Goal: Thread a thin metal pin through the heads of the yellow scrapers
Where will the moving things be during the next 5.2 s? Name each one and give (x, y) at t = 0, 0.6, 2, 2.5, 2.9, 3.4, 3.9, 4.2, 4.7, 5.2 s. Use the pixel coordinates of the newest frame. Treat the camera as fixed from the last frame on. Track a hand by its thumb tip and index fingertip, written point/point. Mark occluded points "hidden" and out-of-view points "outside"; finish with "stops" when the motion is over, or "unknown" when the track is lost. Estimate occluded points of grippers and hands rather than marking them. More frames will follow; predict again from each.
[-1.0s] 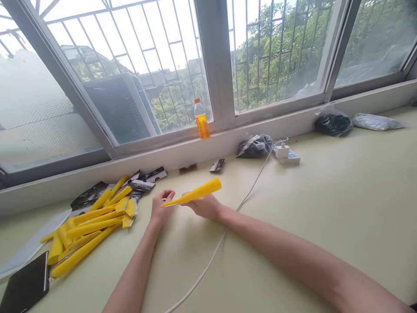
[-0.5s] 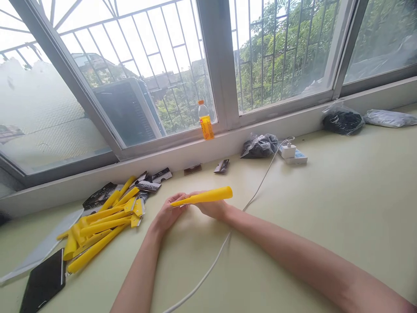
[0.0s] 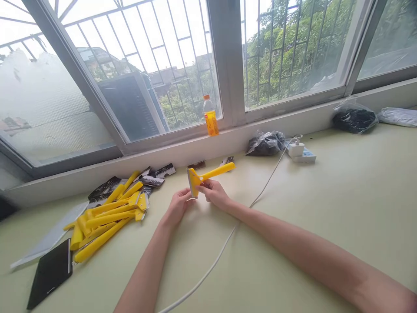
yellow scraper: (208, 175) (210, 175) (211, 172) (210, 173) (212, 175) (206, 178) (199, 180) (200, 180) stops
thin metal pin tool: hidden hidden hidden hidden hidden hidden (207, 172) (205, 172) (202, 178) (199, 183)
left hand: (195, 192)/(198, 191) (191, 185)/(197, 187) (200, 194)/(200, 187) (199, 194)/(201, 187) (202, 192)/(201, 183) (201, 187)/(204, 184) (208, 188)/(206, 186) (206, 187)/(207, 185) (206, 190)/(205, 190) (198, 192)/(197, 191)
right hand: (196, 188)/(201, 191) (198, 185)/(202, 188) (198, 184)/(199, 186) (198, 184)/(201, 187) (203, 180)/(210, 184) (205, 182)/(212, 186) (209, 184)/(210, 185) (207, 184)/(208, 186) (200, 190)/(210, 192) (204, 184)/(203, 189)

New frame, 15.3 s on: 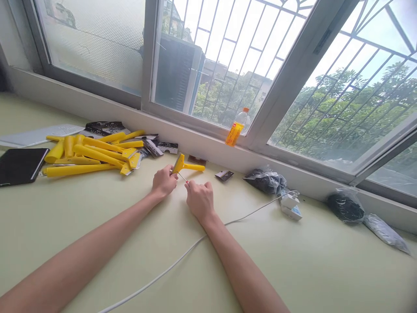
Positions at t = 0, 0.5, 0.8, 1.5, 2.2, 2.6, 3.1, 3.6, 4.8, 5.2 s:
yellow scraper: (186, 165) (186, 166) (187, 166) (187, 166) (188, 166) (188, 166) (189, 166) (189, 167) (194, 161) (200, 171)
thin metal pin tool: (184, 180) (186, 180) (187, 180) (187, 179) (186, 180) (187, 180) (189, 179) (186, 181) (194, 174) (202, 169)
left hand: (176, 176)/(177, 175) (176, 176)/(177, 174) (176, 176)/(177, 175) (176, 176)/(178, 174) (177, 175)/(178, 175) (177, 175)/(178, 175) (178, 175)/(179, 175) (178, 175)/(178, 175) (182, 164)/(184, 172) (181, 171)/(181, 171)
right hand: (188, 185)/(189, 190) (190, 184)/(190, 193) (191, 182)/(191, 193) (192, 182)/(192, 191) (190, 183)/(187, 190) (192, 180)/(188, 191) (197, 177)/(191, 188) (188, 185)/(189, 187) (197, 176)/(198, 183) (205, 174)/(203, 179)

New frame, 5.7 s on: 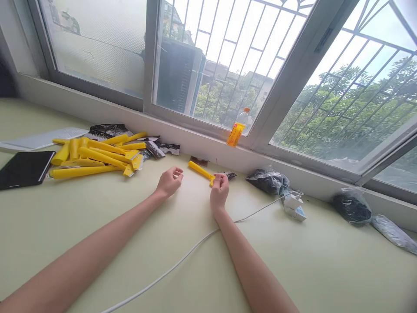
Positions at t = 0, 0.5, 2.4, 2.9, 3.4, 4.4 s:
yellow scraper: (203, 173) (203, 173) (198, 190) (168, 169) stops
thin metal pin tool: (220, 181) hidden (212, 173) (187, 176) (190, 175) (182, 175)
left hand: (183, 176)/(183, 174) (183, 177)/(184, 176) (203, 178)/(201, 189) (168, 164)/(175, 166) (166, 157)/(168, 169) (168, 163)/(175, 164)
right hand: (218, 175)/(214, 177) (207, 186)/(220, 180) (206, 179)/(202, 178) (192, 182)/(188, 184) (197, 184)/(192, 177) (185, 179)/(179, 181)

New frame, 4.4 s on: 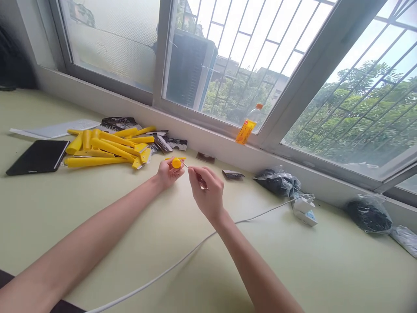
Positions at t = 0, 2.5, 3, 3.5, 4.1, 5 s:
yellow scraper: (176, 163) (222, 202) (221, 208) (212, 184) (177, 157) (183, 166)
left hand: (175, 158)/(182, 159) (209, 192)/(218, 191) (207, 189)/(221, 194) (205, 181)/(213, 176) (188, 159)/(185, 161) (189, 156)/(188, 162)

